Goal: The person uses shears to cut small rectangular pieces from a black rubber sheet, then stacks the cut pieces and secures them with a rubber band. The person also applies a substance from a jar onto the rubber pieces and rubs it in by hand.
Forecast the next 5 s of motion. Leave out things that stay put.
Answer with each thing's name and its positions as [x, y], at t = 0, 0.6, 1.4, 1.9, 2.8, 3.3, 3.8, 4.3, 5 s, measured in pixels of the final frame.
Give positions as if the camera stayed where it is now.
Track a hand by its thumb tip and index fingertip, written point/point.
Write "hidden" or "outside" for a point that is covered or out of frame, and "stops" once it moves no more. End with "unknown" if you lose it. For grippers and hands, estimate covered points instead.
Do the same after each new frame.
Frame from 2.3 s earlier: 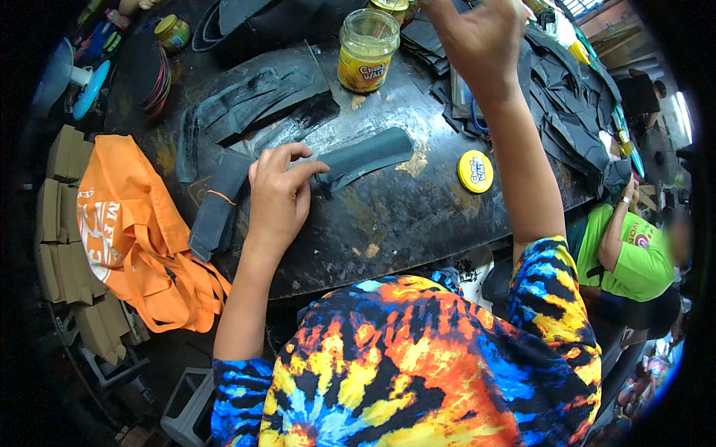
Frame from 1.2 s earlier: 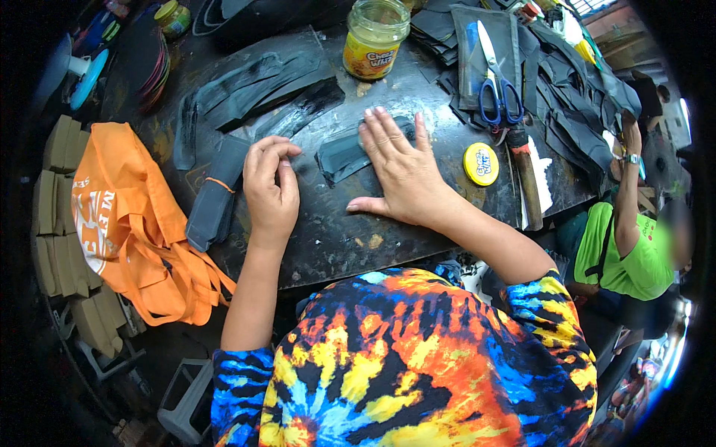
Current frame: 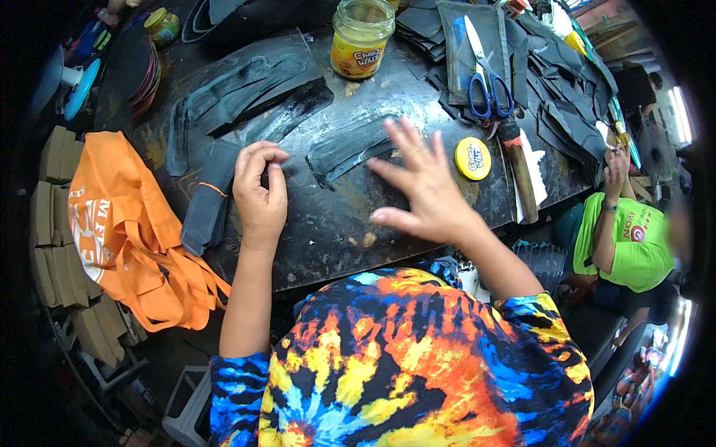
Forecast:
black rubber strip: [354, 144] [354, 144] [354, 144] [354, 144] [358, 142] [365, 144] [357, 182] [290, 168] hidden
left hand: [274, 163]/[281, 158] [276, 163]/[284, 158] [275, 163]/[282, 158] [273, 164]/[280, 159] [352, 156]/[354, 132] [349, 155]/[356, 136] [345, 183]/[355, 146] [269, 173]/[269, 134] [190, 89]/[189, 59]
right hand: [368, 219]/[380, 153] [339, 236]/[333, 160] [336, 245]/[319, 179] [340, 244]/[330, 176] [403, 197]/[408, 149] [412, 169]/[419, 128] [403, 136]/[402, 86] [404, 129]/[408, 76] [355, 65]/[373, 12]

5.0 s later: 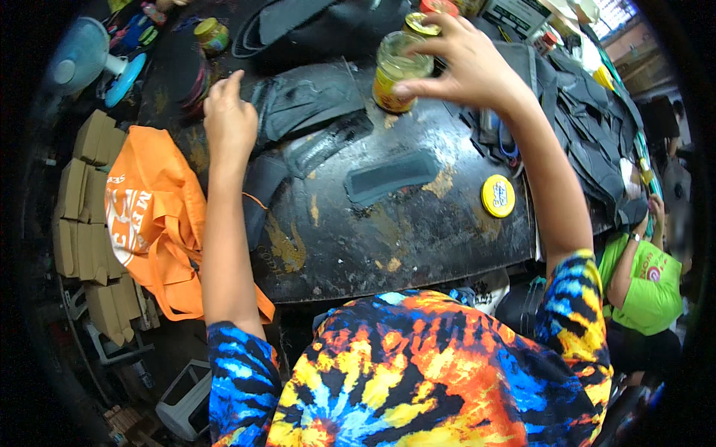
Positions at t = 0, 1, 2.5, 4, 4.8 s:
black rubber strip: [390, 175] [390, 175] [390, 175] [391, 170] [366, 135]
left hand: [241, 100]/[241, 71] [359, 203]/[371, 185] [316, 177]/[321, 165] [371, 164]/[377, 137] [359, 140]/[363, 123]
right hand: [400, 100]/[417, 49] [407, 208]/[428, 154] [411, 217]/[439, 156] [419, 209]/[433, 162] [448, 171]/[452, 121]

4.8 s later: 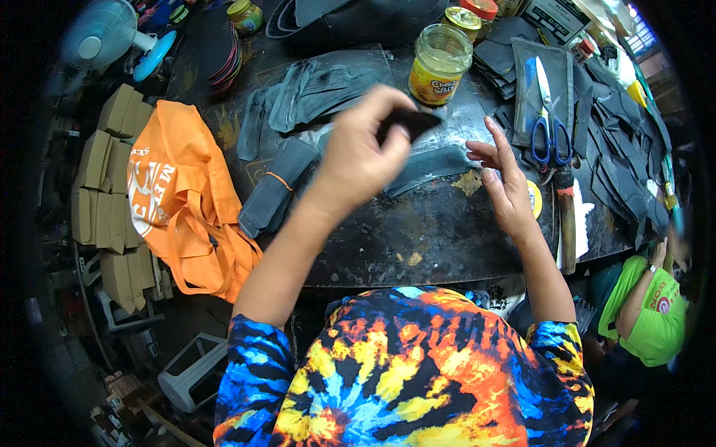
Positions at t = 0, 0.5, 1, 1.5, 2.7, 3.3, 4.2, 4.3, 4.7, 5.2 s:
black rubber strip: [401, 125] [367, 105] [338, 89] stops
black rubber strip: [425, 168] [425, 168] [425, 168] [425, 168] [425, 168] [425, 168] [425, 168] [425, 168] [439, 157] [441, 158]
left hand: [395, 129]/[400, 112] [337, 54]/[345, 26] [359, 166]/[382, 154] [369, 179]/[386, 173] [347, 158]/[362, 153] [350, 157]/[361, 153] [356, 149]/[363, 137] [375, 148]/[383, 131] [434, 162]/[440, 128] [435, 163]/[440, 130]
right hand: [480, 169]/[488, 119] [434, 89]/[450, 44] [478, 31]/[502, 22] [440, 213]/[468, 160] [448, 219]/[464, 162] [413, 235]/[436, 163] [384, 254]/[390, 188] [406, 262]/[411, 214] [481, 217]/[495, 187] [453, 187]/[466, 161]

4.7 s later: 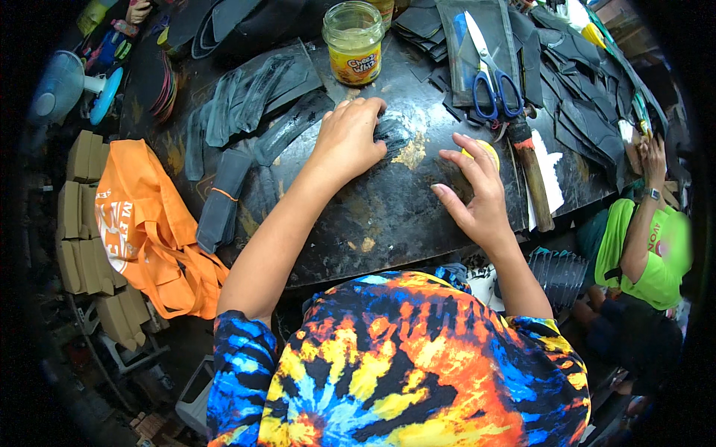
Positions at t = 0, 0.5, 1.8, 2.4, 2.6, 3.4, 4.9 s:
black rubber strip: [383, 136] [382, 136] hidden [193, 146] stops
bundle of rubber strips with orange band: [224, 198] [224, 198] [224, 198] [241, 205] [244, 202] [247, 208] [236, 211]
small stack of rubber strips: hidden hidden hidden hidden hidden [263, 180] [329, 186]
left hand: [378, 142]/[378, 107] [380, 142]/[378, 108] [203, 152]/[194, 138] [263, 219]/[220, 182] [262, 222]/[228, 193] [266, 220]/[237, 196] [339, 170]/[322, 130]
right hand: [436, 188]/[445, 154] [401, 163]/[411, 134] [401, 202]/[404, 145] [343, 191]/[317, 137] [281, 177]/[250, 126] [266, 192]/[228, 140] [392, 178]/[403, 115]

